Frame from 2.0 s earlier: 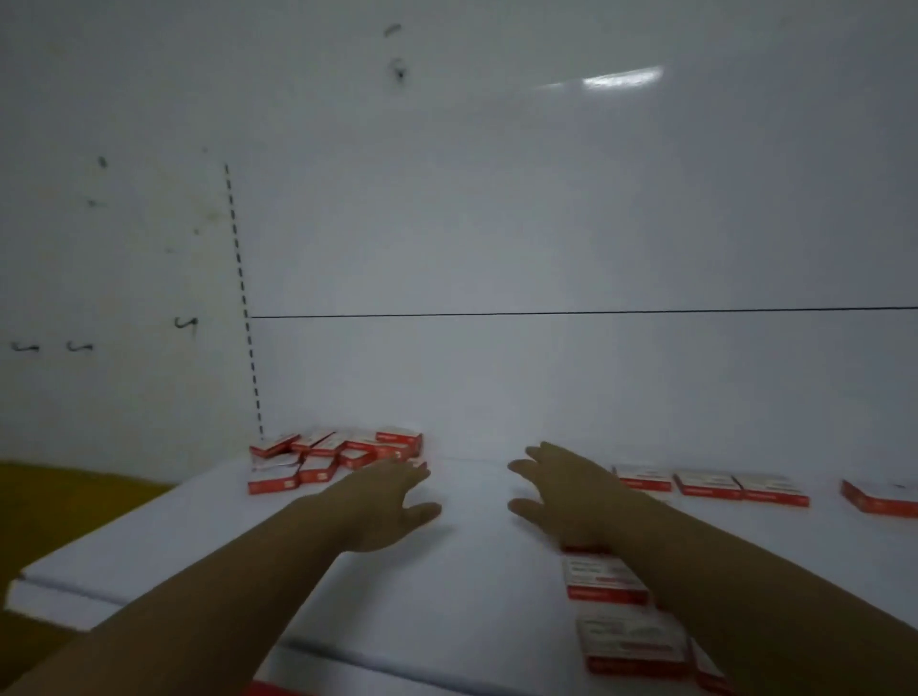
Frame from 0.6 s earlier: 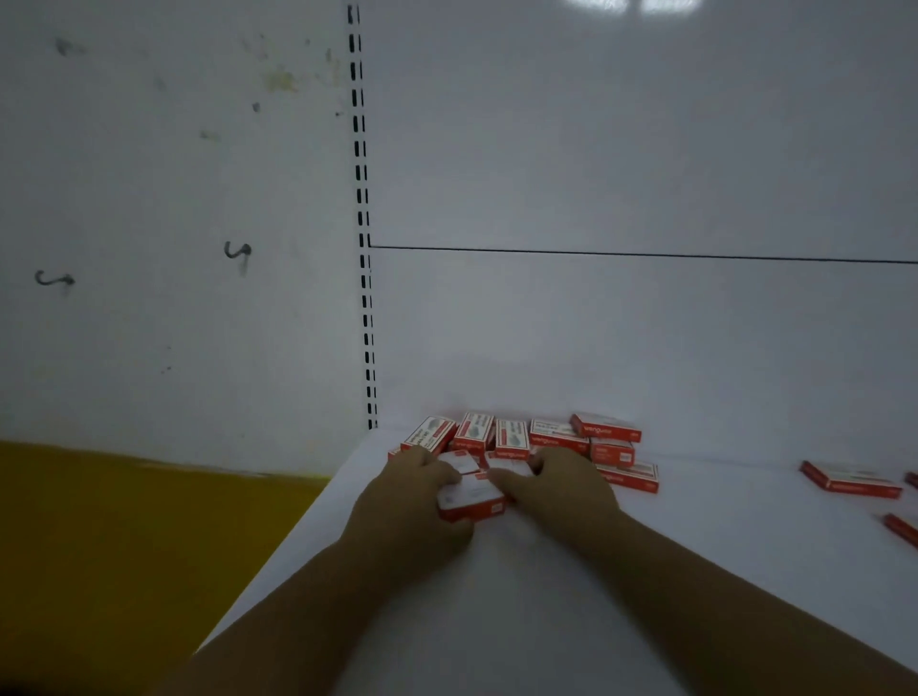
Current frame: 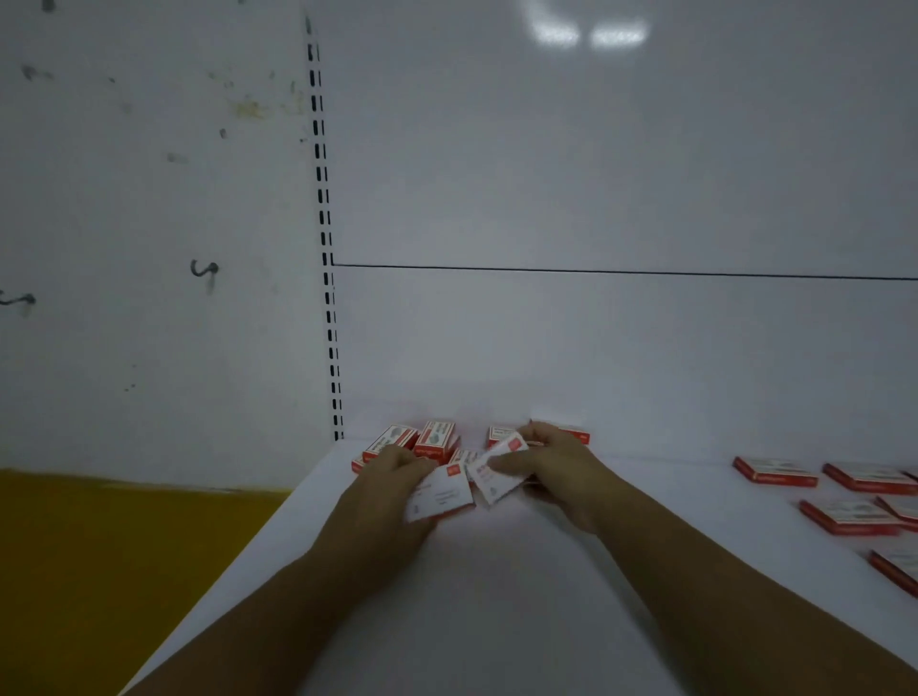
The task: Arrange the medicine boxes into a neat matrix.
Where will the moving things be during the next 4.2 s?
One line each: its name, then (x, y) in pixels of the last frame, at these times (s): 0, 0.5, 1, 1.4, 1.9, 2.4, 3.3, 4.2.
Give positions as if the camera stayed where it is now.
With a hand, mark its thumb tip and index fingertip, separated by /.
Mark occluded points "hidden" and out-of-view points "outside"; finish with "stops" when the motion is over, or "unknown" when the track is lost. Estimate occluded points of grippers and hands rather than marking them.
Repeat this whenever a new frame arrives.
white and red box with small red logo: (439, 492) (430, 494) (598, 526) outside outside outside hidden hidden
white and red box with small red logo: (501, 468) (499, 476) (694, 537) outside outside outside hidden hidden
left hand: (443, 507)/(443, 448) (439, 506)/(443, 451) (589, 545)/(595, 465) outside outside outside outside (591, 597)/(528, 528)
right hand: (489, 465)/(499, 446) (505, 518)/(493, 457) (666, 549)/(657, 472) outside outside outside outside (622, 533)/(584, 471)

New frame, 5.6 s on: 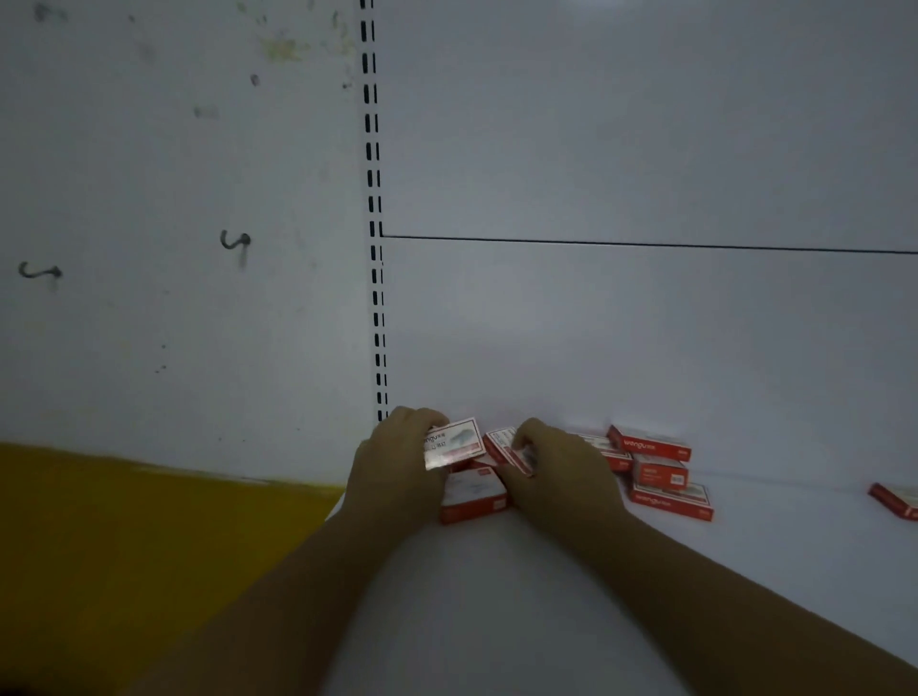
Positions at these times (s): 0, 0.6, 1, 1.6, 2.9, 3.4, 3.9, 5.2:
flat red-edged box with printed picture: (453, 442) (458, 451) (623, 506) outside outside outside stops
flat red-edged box with printed picture: (509, 449) (530, 464) (775, 542) outside outside outside stops
left hand: (448, 453)/(446, 417) (464, 453)/(459, 417) (625, 529)/(631, 473) outside outside outside/(849, 510) (577, 583)/(527, 514) (499, 505)/(484, 453)
right hand: (494, 453)/(512, 444) (541, 477)/(532, 434) (782, 536)/(746, 492) outside outside outside (670, 587)/(625, 491) (546, 514)/(533, 471)

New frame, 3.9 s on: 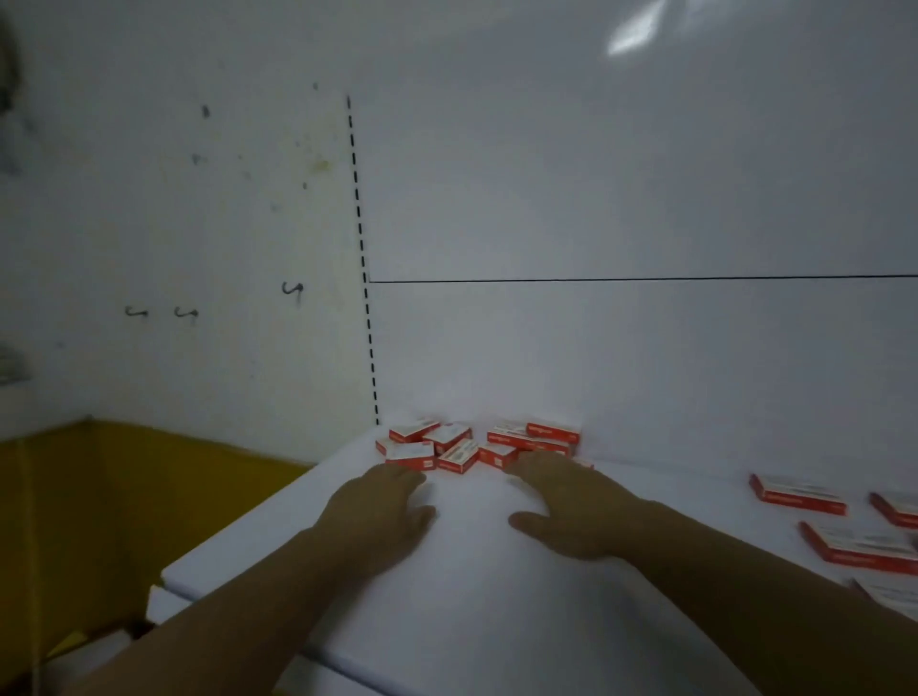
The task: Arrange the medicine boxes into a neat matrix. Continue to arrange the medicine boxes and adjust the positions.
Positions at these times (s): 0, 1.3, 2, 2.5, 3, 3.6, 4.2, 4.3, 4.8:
white and red box with small red logo: (410, 455) (422, 463) (524, 489) outside outside outside outside hidden hidden
flat red-edged box with printed picture: (459, 455) (464, 460) (623, 500) outside outside outside stops
left hand: (440, 500)/(429, 462) (429, 465)/(430, 432) (546, 516)/(543, 473) outside outside outside outside outside (691, 628)/(631, 518)
right hand: (504, 511)/(500, 453) (459, 472)/(454, 443) (638, 514)/(609, 466) outside outside outside outside outside (794, 662)/(740, 550)

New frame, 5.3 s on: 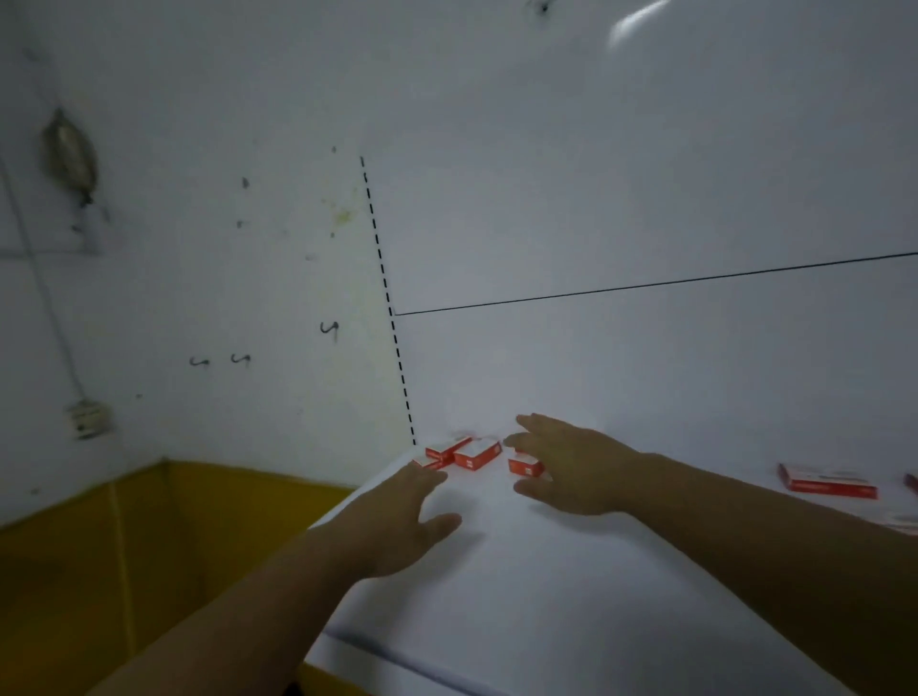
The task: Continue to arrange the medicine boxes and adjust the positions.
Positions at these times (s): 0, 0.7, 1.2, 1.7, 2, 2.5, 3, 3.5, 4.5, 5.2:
flat red-edged box with printed picture: (448, 446) (448, 446) (453, 445) (430, 431) (422, 427) (425, 423) (390, 404) (394, 412) (415, 444) (529, 529)
white and red box with small red logo: (478, 452) (478, 452) (469, 449) (465, 449) (466, 451) (468, 423) (446, 407) (436, 410) (453, 439) (632, 573)
left hand: (464, 512)/(452, 463) (455, 449)/(437, 419) (462, 447)/(445, 442) (429, 441)/(429, 421) (429, 439)/(423, 414) (424, 421)/(425, 408) (399, 393)/(407, 403) (387, 393)/(422, 399) (416, 472)/(419, 444) (549, 572)/(563, 520)
right hand: (509, 479)/(499, 427) (471, 453)/(476, 414) (456, 455)/(475, 429) (447, 464)/(465, 426) (456, 468)/(464, 423) (456, 446)/(470, 404) (427, 425)/(449, 389) (413, 428)/(436, 400) (437, 460)/(449, 417) (593, 595)/(622, 513)

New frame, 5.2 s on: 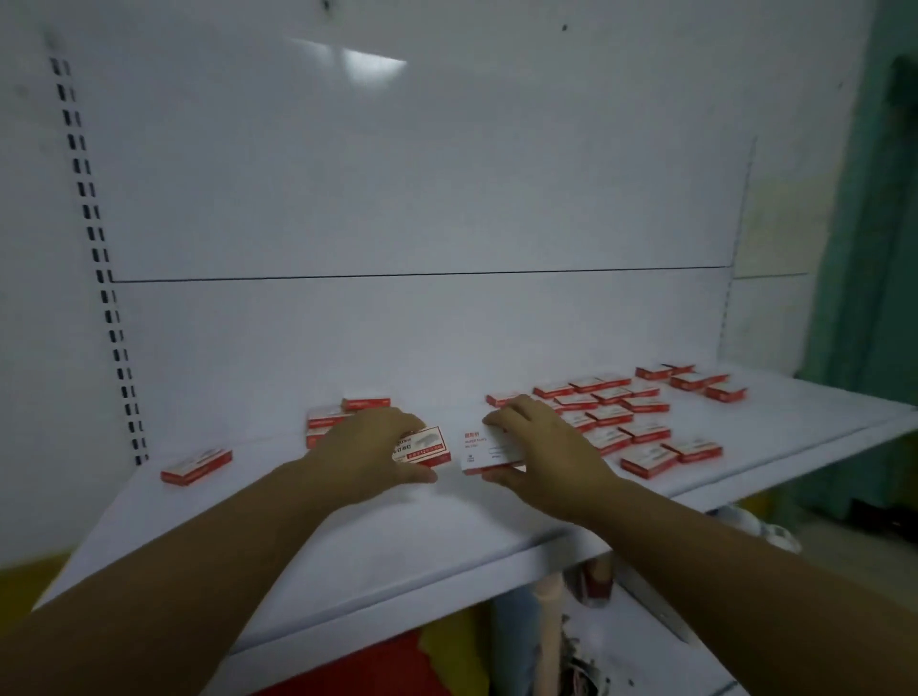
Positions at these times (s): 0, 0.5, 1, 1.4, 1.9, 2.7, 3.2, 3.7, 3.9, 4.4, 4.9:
flat red-edged box with printed picture: (420, 448) (580, 447) (624, 387) (661, 375) (680, 366) (681, 397) stops
white and red box with small red logo: (491, 448) (639, 443) (678, 396) (714, 375) (745, 359) (744, 381) hidden hidden hidden hidden hidden
flat red-edged box with printed picture: (197, 465) (197, 465) (197, 465) (197, 465) (197, 465) (197, 465) (197, 465) (197, 465) (197, 465) (207, 457) (238, 456)
left hand: (442, 472)/(431, 439) (591, 467)/(588, 435) (641, 405)/(628, 377) (671, 387)/(649, 370) (686, 375)/(666, 362) (684, 377)/(656, 374) (582, 417)/(530, 390) (404, 476)/(354, 455) (327, 478)/(282, 456) (214, 464)/(188, 439) (234, 464)/(234, 433)
right hand: (476, 470)/(479, 414) (629, 462)/(624, 406) (669, 408)/(659, 372) (709, 386)/(699, 354) (743, 367)/(731, 346) (744, 376)/(728, 367) (605, 405)/(574, 373) (442, 435)/(412, 399) (374, 443)/(347, 408) (331, 406)/(328, 388) (304, 432)/(294, 406)

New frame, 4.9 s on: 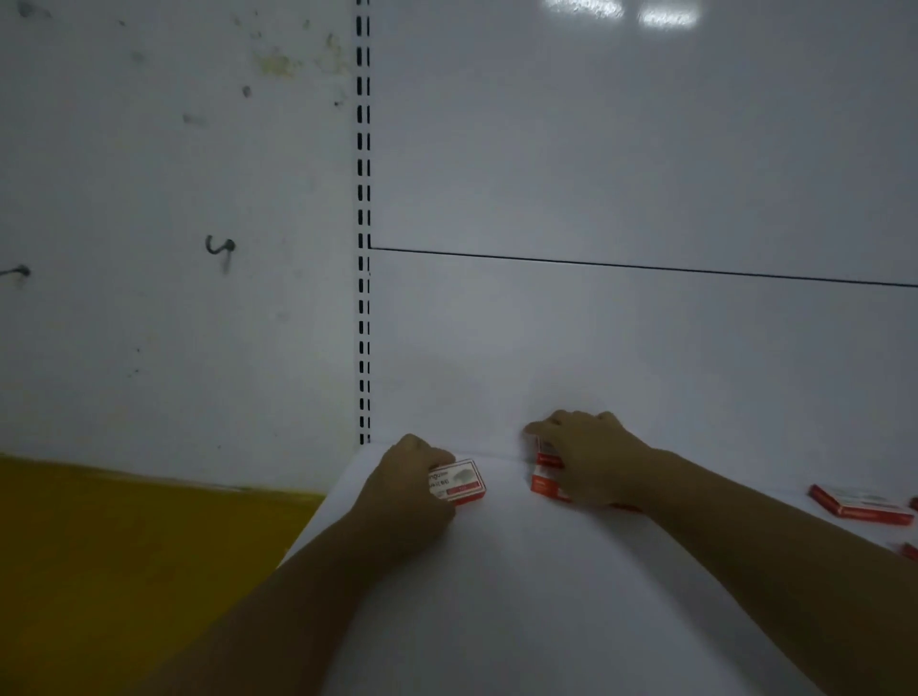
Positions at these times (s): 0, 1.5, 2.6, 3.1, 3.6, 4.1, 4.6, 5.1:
flat red-edged box with printed picture: (456, 481) outside outside outside outside hidden hidden hidden
flat red-edged box with printed picture: (552, 453) outside outside outside hidden hidden hidden hidden
white and red box with small red logo: (546, 484) (546, 484) (546, 484) (546, 484) (546, 484) (546, 484) (548, 470) (565, 453)
white and red box with small red logo: (636, 475) (636, 475) (636, 475) (636, 475) (636, 475) (636, 475) (624, 468) (679, 493)
flat red-edged box with printed picture: (618, 449) (618, 449) (618, 449) (618, 449) (618, 449) (618, 449) (619, 449) (656, 469)
left hand: (451, 491)/(456, 447) outside outside outside outside (617, 556)/(577, 483) (572, 493)/(521, 456) (562, 470)/(556, 447)
right hand: (534, 471)/(525, 429) outside outside outside outside (765, 533)/(726, 463) (601, 455)/(635, 429) (652, 488)/(683, 450)

